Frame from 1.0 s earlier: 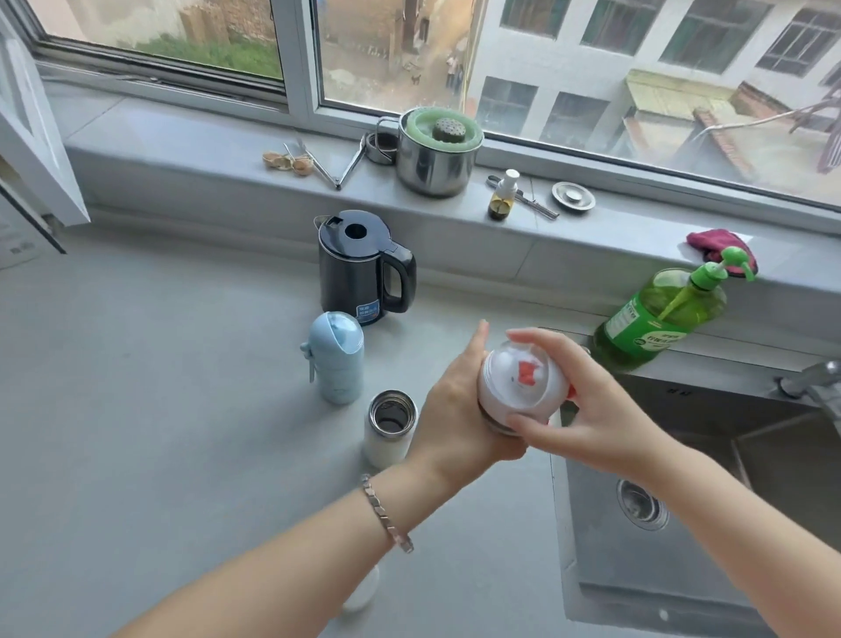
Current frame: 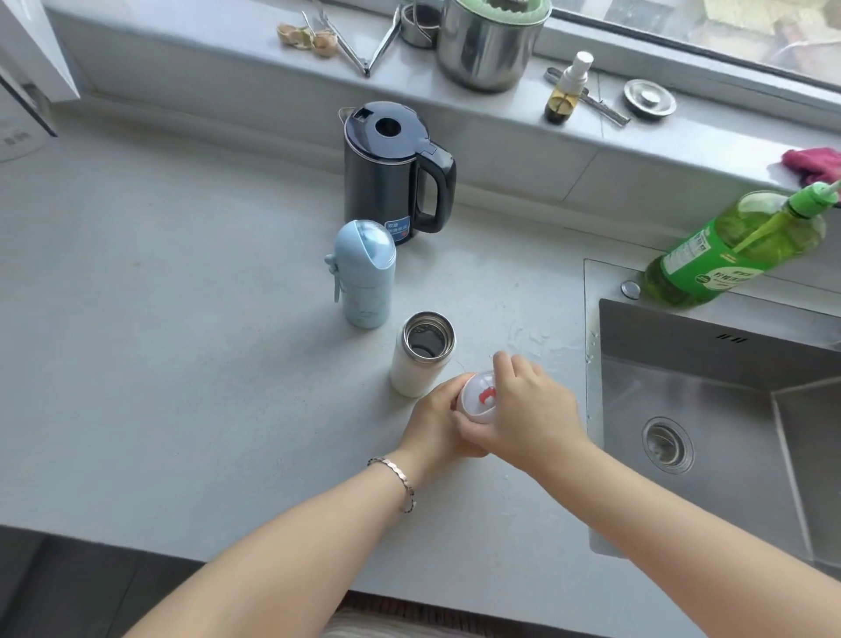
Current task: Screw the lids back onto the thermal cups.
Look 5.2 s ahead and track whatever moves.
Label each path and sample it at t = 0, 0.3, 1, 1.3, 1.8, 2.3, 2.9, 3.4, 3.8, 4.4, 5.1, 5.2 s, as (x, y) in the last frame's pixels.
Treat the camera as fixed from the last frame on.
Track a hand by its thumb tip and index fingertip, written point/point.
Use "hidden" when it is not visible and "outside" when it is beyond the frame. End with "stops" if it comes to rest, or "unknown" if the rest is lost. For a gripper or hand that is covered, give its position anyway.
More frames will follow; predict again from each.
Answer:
white domed lid with red strap: (484, 396) (485, 400) (481, 396) (480, 403) (491, 405) (495, 406) stops
plain white round lid: (392, 511) (392, 511) (392, 511) (392, 511) (392, 511) (392, 511) (392, 511) (392, 456) (441, 372) (430, 332) (420, 328) (419, 330)
left hand: (485, 438)/(489, 407) (494, 444)/(495, 393) (480, 409)/(477, 413) (499, 447)/(489, 396) (508, 446)/(484, 390) (502, 446)/(487, 394) (402, 538)/(414, 434) (409, 489)/(401, 411) (436, 415)/(414, 293) (436, 376)/(426, 317) (433, 373)/(430, 329) (432, 375)/(430, 325)
right hand: (450, 409)/(495, 374) (461, 417)/(506, 382) (451, 399)/(502, 379) (472, 430)/(475, 365) (489, 437)/(459, 370) (473, 440)/(490, 365) (485, 417)/(521, 357) (473, 428)/(462, 396) (446, 405)/(413, 334) (433, 360)/(406, 302) (394, 349)/(413, 277) (395, 357)/(392, 279)

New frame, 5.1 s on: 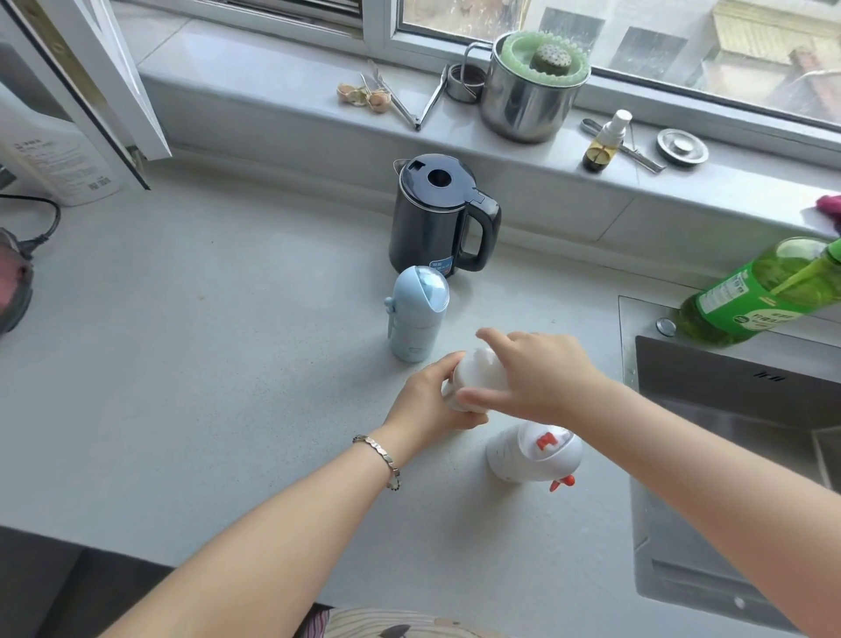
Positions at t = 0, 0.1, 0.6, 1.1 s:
right hand: (456, 391)/(469, 322) (456, 398)/(451, 324) (461, 401)/(476, 337) (452, 387)/(490, 354)

